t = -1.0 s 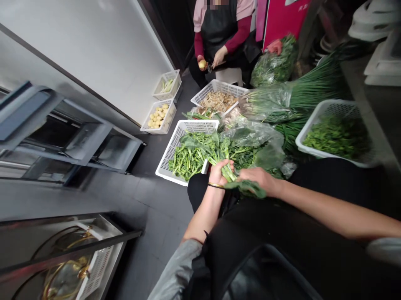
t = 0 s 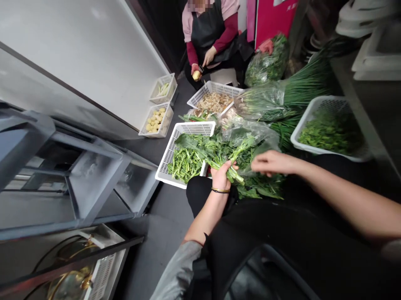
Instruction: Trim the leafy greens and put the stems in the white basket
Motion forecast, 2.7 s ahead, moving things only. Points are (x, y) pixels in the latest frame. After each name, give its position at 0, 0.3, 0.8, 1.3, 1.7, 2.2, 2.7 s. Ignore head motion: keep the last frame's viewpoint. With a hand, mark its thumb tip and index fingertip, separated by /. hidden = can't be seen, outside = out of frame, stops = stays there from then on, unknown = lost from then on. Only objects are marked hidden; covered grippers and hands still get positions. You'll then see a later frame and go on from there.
bunch of leafy green stalks: (223, 157) (227, 163) (232, 168) (230, 165) (231, 156) (229, 158) (181, 147)
left hand: (232, 161)/(231, 162) (230, 163)/(232, 165) (243, 170)/(244, 167) (240, 167)/(243, 167) (238, 158)/(237, 160) (237, 161)/(237, 163) (191, 145)/(189, 145)
right hand: (252, 170)/(256, 172) (239, 161)/(241, 164) unknown

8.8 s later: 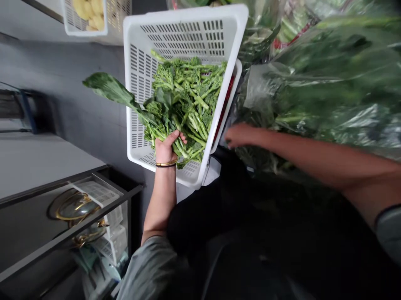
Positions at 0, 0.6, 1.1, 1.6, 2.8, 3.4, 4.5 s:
bunch of leafy green stalks: (160, 121) (160, 122) (160, 122) (140, 122) outside outside outside
left hand: (179, 133)/(178, 136) (174, 131)/(173, 134) (175, 130)/(174, 133) (162, 129)/(163, 131) outside outside outside
right hand: (222, 139)/(226, 137) (214, 158)/(211, 155) (219, 130)/(219, 128) (225, 178)/(229, 177) outside unknown

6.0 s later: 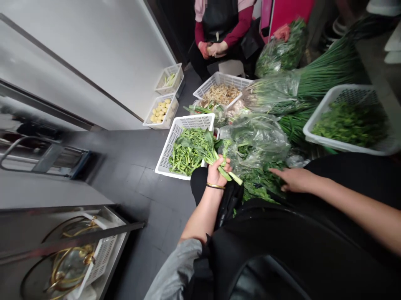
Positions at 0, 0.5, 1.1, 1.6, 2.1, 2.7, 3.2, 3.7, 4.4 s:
bunch of leafy green stalks: (217, 157) (213, 147) (231, 154) (236, 163) (240, 161) (232, 160) (233, 158) (184, 134) (228, 150)
left hand: (222, 156)/(220, 156) (223, 158)/(223, 154) (245, 162)/(239, 159) (247, 163)/(240, 166) (249, 162)/(243, 166) (240, 164)/(235, 164) (242, 166)/(238, 167) (196, 144)/(193, 143) (235, 166)/(245, 161)
right hand: (273, 182)/(267, 170) (240, 156)/(237, 156) (248, 143)/(251, 151) (264, 164)/(271, 169) (262, 172)/(261, 175) (247, 157)/(253, 163) (242, 146)/(252, 154) (283, 174)/(291, 176) (243, 156)/(243, 158)

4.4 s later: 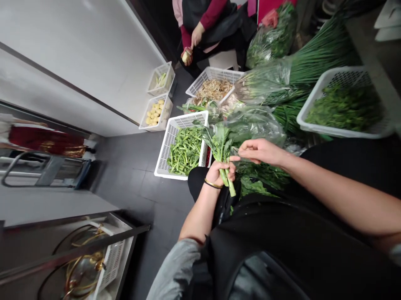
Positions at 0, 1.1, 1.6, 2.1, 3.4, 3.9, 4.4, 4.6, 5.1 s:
bunch of leafy green stalks: (221, 150) (221, 154) (232, 153) (209, 150) (230, 147) (233, 150) (211, 151) (206, 150) (206, 140)
left hand: (228, 165)/(238, 159) (234, 159)/(230, 158) (244, 164)/(244, 163) (223, 157)/(222, 157) (238, 158)/(234, 155) (234, 162)/(238, 161) (221, 155)/(223, 155) (217, 159)/(217, 157) (211, 149)/(213, 152)

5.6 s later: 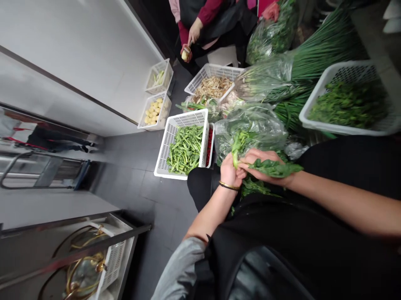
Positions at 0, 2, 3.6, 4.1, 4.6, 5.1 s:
bunch of leafy green stalks: (238, 148) (231, 157) hidden hidden hidden hidden
handful of leafy green stalks: hidden hidden hidden hidden (246, 151) (247, 136)
clear plastic bag of leafy greens: (252, 130) (252, 130) (252, 130) (244, 124) (240, 123) (237, 121)
right hand: (241, 169)/(240, 169) (239, 181)/(238, 180) (277, 178)/(281, 175) unknown

